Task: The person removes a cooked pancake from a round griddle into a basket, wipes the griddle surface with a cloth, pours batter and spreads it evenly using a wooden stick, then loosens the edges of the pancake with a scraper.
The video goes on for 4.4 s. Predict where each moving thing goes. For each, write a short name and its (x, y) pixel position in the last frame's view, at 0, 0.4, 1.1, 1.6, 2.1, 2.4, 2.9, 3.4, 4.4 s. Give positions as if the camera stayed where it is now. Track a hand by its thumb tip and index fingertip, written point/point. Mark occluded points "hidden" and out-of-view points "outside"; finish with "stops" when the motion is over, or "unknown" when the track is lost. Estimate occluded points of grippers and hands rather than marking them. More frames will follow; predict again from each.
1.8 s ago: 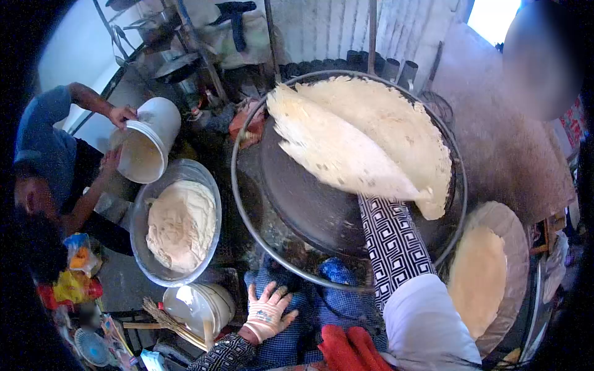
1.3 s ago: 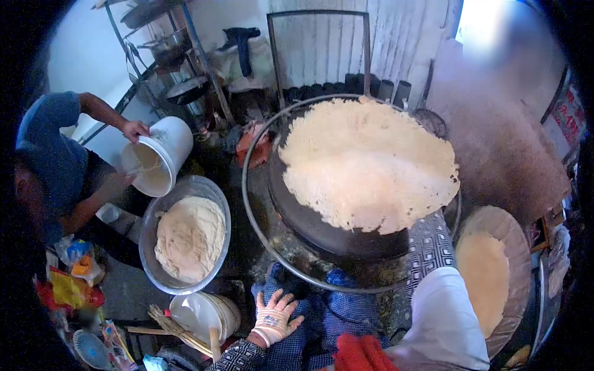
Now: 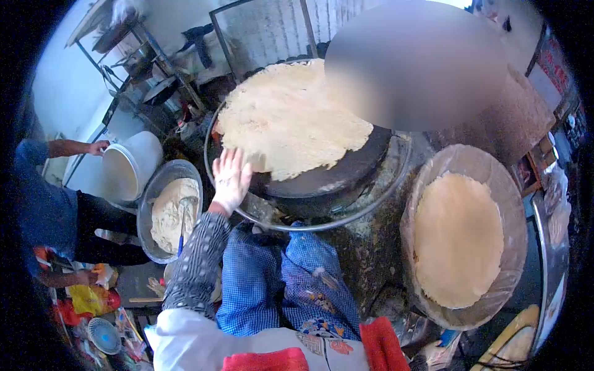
large thin cooked pancake: (290, 119) (292, 127) (329, 168) (520, 203) (461, 241) (461, 241) (457, 244) stops
left hand: (247, 170)/(237, 149) (297, 171)/(284, 155) (249, 206)/(248, 197) (277, 227)/(270, 221) (260, 225)/(256, 215) (265, 222)/(260, 212) (359, 230)/(344, 217) (279, 251)/(269, 246) (217, 278)/(213, 274)
right hand: (443, 341)/(445, 347) (389, 277)/(392, 271) (407, 184)/(402, 183) (561, 133)/(567, 135) (422, 256)/(424, 255) (417, 251)/(418, 256) (367, 323)/(370, 322) (400, 311)/(404, 310) (391, 314)/(399, 308)

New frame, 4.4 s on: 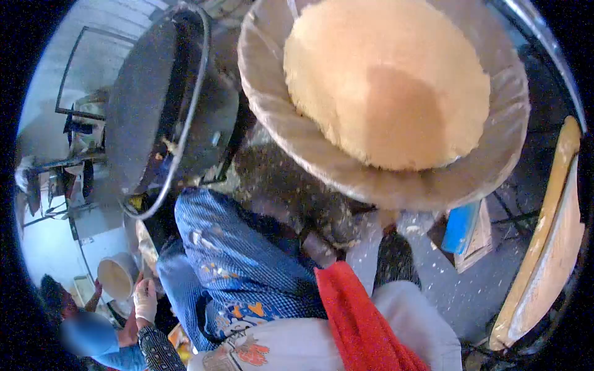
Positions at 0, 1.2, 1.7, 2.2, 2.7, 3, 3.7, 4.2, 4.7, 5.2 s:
dark gray wiping cloth: hidden (145, 99) (166, 121) (216, 52) (174, 150) (227, 50) (175, 69) (157, 166) (214, 43) (136, 167)
metal ladle with blue handle: (133, 257) (133, 257) (138, 247) (152, 249) stops
round black griddle with metal ring: (151, 107) (151, 107) (151, 107) (144, 119) (137, 124) (137, 124) (137, 124) (138, 123) (145, 117) (145, 117)
left hand: (149, 283)/(150, 281) (66, 203)/(72, 178) (126, 250)/(122, 244) (124, 203)/(123, 201) (204, 203)/(205, 208) (158, 247)/(149, 237) (122, 223)/(107, 214) (162, 204)/(165, 204) (159, 249)/(151, 239) (159, 240)/(146, 233)
right hand: (376, 207)/(384, 194) (77, 204)/(65, 183) (116, 181)/(113, 163) (150, 98)/(154, 76) (128, 199)/(120, 181) (158, 87)/(162, 65) (123, 104)/(128, 86) (115, 197)/(110, 179) (147, 74)/(158, 57) (108, 188)/(105, 171)

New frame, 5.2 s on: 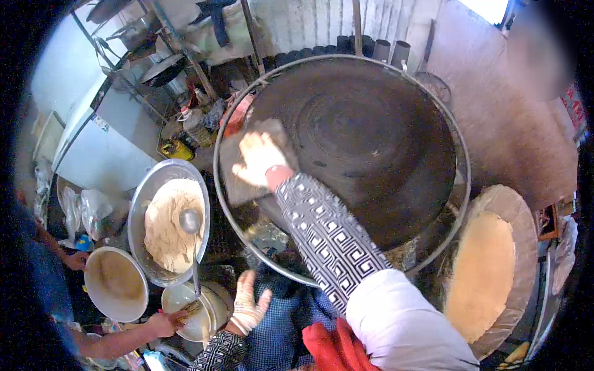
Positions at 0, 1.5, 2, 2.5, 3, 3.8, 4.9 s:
dark gray wiping cloth: (257, 160) (329, 331) hidden hidden hidden hidden hidden
long flat wooden spreading stick: hidden hidden hidden hidden (213, 349) (259, 311) (444, 224)
metal ladle with blue handle: (194, 249) (194, 249) (194, 249) (194, 249) (194, 249) (194, 249) (186, 231)
left hand: (269, 295)/(251, 272) (320, 366)/(317, 345) outside outside (205, 367)/(217, 361) (179, 304)/(181, 301) (188, 252)/(181, 235)
right hand: (236, 167)/(247, 139) (330, 351)/(336, 329) (402, 369)/(407, 360) (290, 368)/(288, 361) (204, 347)/(209, 349) (335, 365)/(331, 356) (401, 300)/(409, 290)

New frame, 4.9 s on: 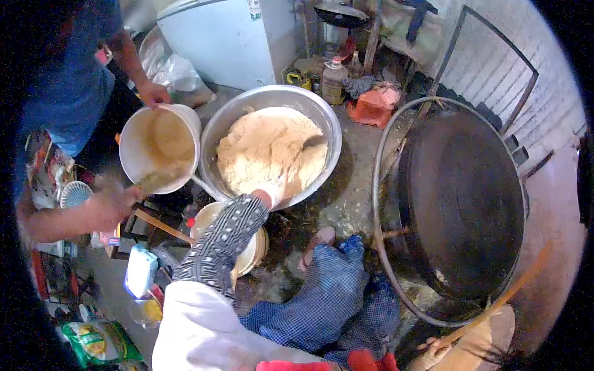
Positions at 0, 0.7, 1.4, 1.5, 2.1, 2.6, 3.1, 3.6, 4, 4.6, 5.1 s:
long flat wooden spreading stick: (497, 301) (483, 303) (495, 269) (490, 268) (500, 272) (502, 277) (457, 265) (448, 256) (463, 271) (475, 274) (476, 277)
metal ladle with blue handle: (292, 167) (294, 205) (278, 201) (335, 203) (430, 251) (449, 250) (288, 186) (250, 210) stops
left hand: (280, 187)/(284, 167) (285, 223)/(284, 230) (271, 260)/(274, 234) (319, 291)/(319, 249) (391, 275)/(423, 275) (422, 286)/(446, 281) (292, 262)/(291, 231) (294, 257)/(298, 232) (403, 319)/(415, 303) (402, 322)/(413, 305) (399, 314)/(410, 297)
right hand: (436, 340)/(442, 337) (413, 350)/(414, 349) (446, 311)/(445, 313) (445, 308)/(446, 311) (459, 306)/(459, 310) (462, 307)/(463, 306) (436, 329)/(438, 328) (431, 316)/(426, 321) (443, 314)/(441, 319) (455, 319)/(455, 323) (454, 323)/(455, 327)

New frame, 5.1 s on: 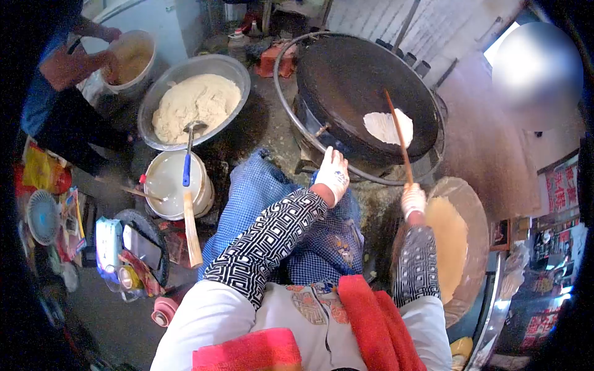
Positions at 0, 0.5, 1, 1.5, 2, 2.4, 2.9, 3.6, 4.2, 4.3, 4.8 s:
long flat wooden spreading stick: (400, 137) (384, 132) (400, 142) (408, 147) (406, 134) (407, 134) (407, 134) (399, 132) (399, 125) (406, 133) (394, 127)
left hand: (341, 174)/(343, 158) (331, 165)/(330, 150) (319, 156)/(317, 141) (345, 181)/(342, 168) (334, 170)/(333, 157) (323, 158)/(323, 146) (310, 144)/(310, 131) (327, 159)/(326, 149) (311, 144)/(312, 132) (308, 140)/(308, 129) (344, 175)/(347, 160)
right hand: (403, 184)/(408, 189) (403, 180)/(406, 186) (408, 184)/(411, 188) (409, 183)/(412, 186) (415, 180)/(418, 185) (412, 181)/(416, 185) stops

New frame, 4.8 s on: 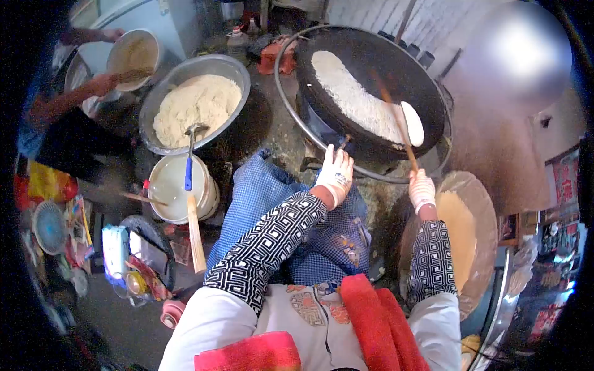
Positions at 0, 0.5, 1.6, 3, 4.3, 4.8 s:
long flat wooden spreading stick: (396, 121) (414, 123) (411, 127) (398, 127) (420, 127) (412, 130)
round black griddle with metal ring: (369, 95) (387, 93) (377, 93) (367, 91) (405, 102) (382, 91)
left hand: (345, 172)/(349, 157) (332, 165)/(333, 145) (339, 172)/(341, 153) (333, 164)/(335, 149) (349, 182)/(353, 157) (329, 164)/(330, 146)

